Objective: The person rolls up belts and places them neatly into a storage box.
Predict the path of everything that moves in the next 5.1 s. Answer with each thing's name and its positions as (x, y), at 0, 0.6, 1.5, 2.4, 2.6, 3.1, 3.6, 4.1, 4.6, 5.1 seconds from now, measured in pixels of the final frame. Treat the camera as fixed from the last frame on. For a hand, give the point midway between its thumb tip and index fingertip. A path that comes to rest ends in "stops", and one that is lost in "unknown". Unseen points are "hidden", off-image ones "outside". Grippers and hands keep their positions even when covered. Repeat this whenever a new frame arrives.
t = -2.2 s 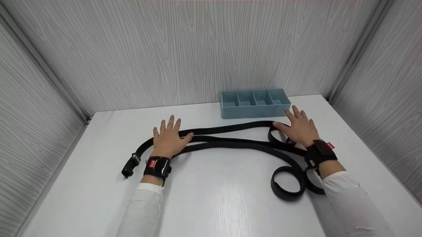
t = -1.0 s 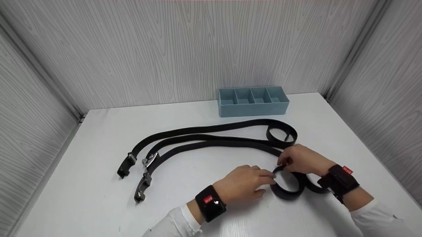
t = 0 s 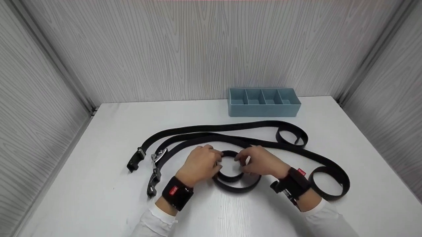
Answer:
black leather belt with metal buckle: (234, 141) (233, 140) (230, 140) (232, 141) (231, 141) (231, 141) (231, 145) (231, 145) (232, 150) (232, 149)
left hand: (217, 161) (217, 165) (224, 144) (227, 145) (227, 145) (223, 142) (222, 148) (224, 148) stops
right hand: (236, 162) (236, 158) (235, 142) (231, 145) (232, 144) (233, 140) (231, 146) (233, 144) (232, 149) (234, 147)

